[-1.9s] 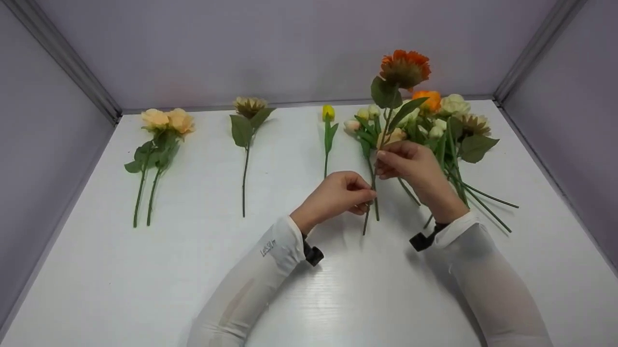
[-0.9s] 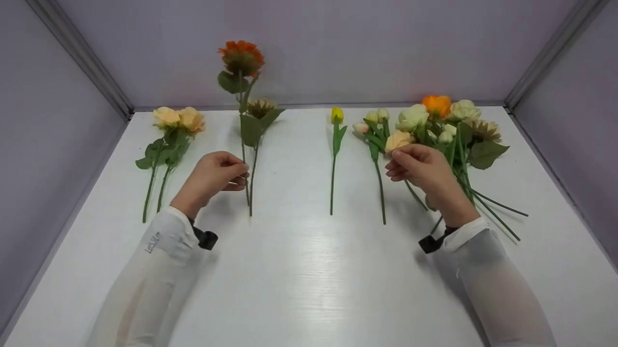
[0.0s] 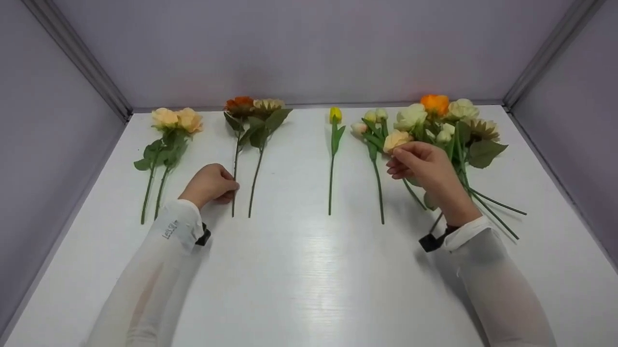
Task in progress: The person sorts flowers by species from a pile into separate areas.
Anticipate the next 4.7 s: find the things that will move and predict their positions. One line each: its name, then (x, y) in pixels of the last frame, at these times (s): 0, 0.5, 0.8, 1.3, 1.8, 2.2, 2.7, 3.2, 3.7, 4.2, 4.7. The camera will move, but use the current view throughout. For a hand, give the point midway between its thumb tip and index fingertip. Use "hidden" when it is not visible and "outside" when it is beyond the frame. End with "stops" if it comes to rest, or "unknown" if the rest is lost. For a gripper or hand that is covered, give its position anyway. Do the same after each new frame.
cream-white rose: (419, 134) (419, 134) (419, 134) (419, 134) (419, 134) (419, 134) (427, 143) (435, 142) (444, 126) (419, 120) (415, 121)
left hand: (238, 184) (248, 159) (286, 152) (352, 164) (411, 200) (416, 211) (411, 211) (408, 205) (404, 194) (401, 191) (399, 193)
right hand: (392, 151) (425, 135) (446, 128) (462, 129) (440, 173) (439, 184) (440, 182) (445, 176) (437, 149) (406, 153) (400, 154)

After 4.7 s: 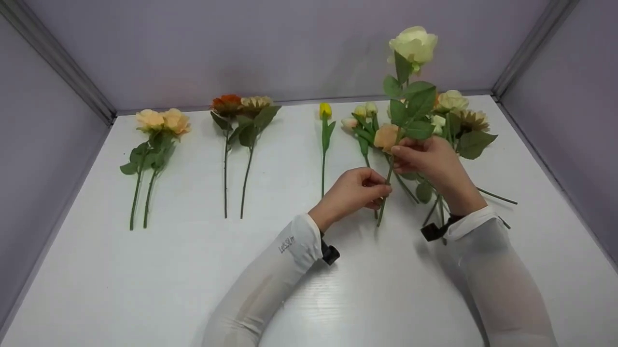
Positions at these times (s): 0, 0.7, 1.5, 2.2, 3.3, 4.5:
cream-white rose: (403, 117) (380, 117) (197, 115) (144, 153) stops
left hand: (391, 187) (371, 182) (203, 176) (141, 200) (235, 146) (415, 208)
right hand: (391, 148) (392, 144) (381, 153) (378, 156) (416, 135) (446, 178)

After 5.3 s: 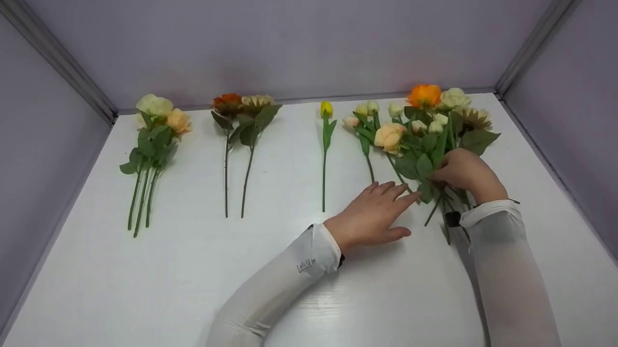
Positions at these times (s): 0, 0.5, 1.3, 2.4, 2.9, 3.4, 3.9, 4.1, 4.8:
peach rose: (408, 163) (416, 153) (418, 125) (392, 127) (311, 115) (168, 125) (142, 153) (145, 154) (152, 160)
right hand: (436, 179) (435, 169) (417, 136) (394, 140) (374, 148) (356, 161) (361, 159) stops

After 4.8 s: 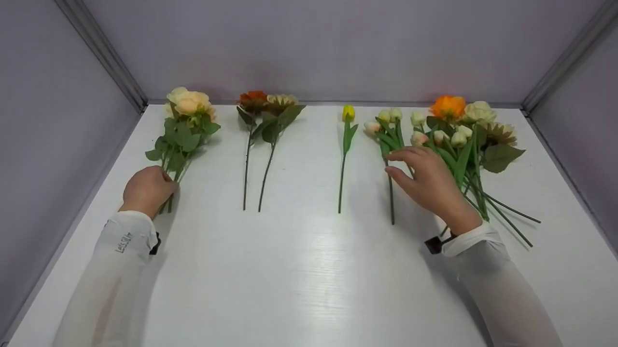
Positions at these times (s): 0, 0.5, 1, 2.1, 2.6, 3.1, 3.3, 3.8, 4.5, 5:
peach rose: (183, 147) (184, 146) (194, 140) stops
pale pink tulip: (392, 144) (392, 144) (392, 144) (392, 144) (409, 149) (415, 134) (414, 127) (425, 108) (428, 109) (370, 114)
left hand: (176, 188) (177, 185) (220, 146) (405, 200) (401, 199) (395, 195) (393, 193) (400, 189) (401, 190) (349, 175)
right hand: (385, 164) (389, 161) (414, 147) (433, 175) (435, 182) (427, 166) (419, 159) (408, 155) (403, 155) (409, 147)

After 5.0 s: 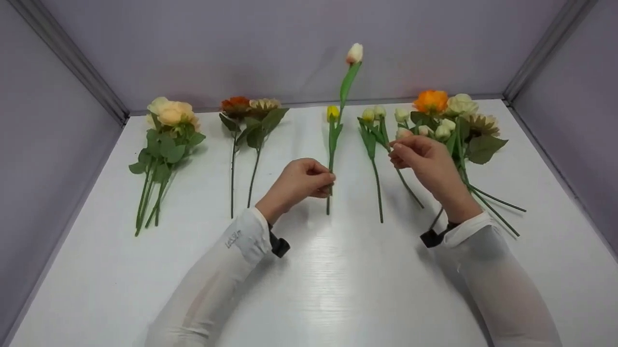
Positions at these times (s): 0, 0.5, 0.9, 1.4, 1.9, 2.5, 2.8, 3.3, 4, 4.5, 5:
pale pink tulip: (340, 120) (312, 153) (315, 156) (317, 156) (316, 150) stops
white tulip: (387, 143) (387, 143) (387, 143) (387, 143) (387, 143) (387, 143) (387, 143) (387, 143) (385, 147) (386, 146) (392, 131)
left hand: (335, 177) (308, 193) (309, 195) (312, 196) (308, 178) (358, 161) (368, 175) unknown
right hand: (392, 145) (393, 145) (396, 144) (401, 142) (404, 141) (408, 142) (406, 145) (405, 151) (396, 154) (396, 155) (395, 135)

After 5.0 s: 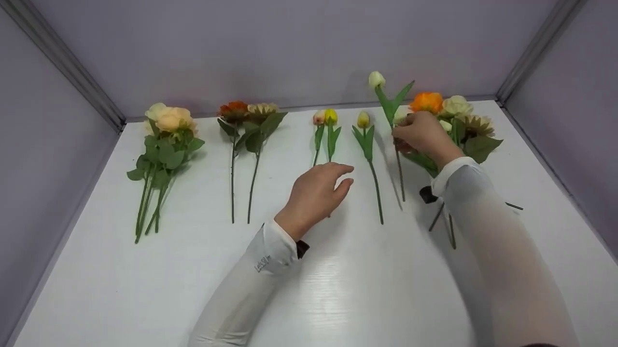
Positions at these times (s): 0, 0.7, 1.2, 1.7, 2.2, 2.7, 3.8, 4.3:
white tulip: (393, 133) (384, 138) (378, 144) (354, 139) (317, 150) (325, 154) (326, 148) (326, 148)
left hand: (354, 175) (372, 196) (370, 196) (347, 184) (312, 184) (318, 187) (335, 158) (358, 197)
right hand: (394, 137) (380, 148) (375, 152) (374, 151) (371, 154) (375, 152) (387, 146) (380, 161)

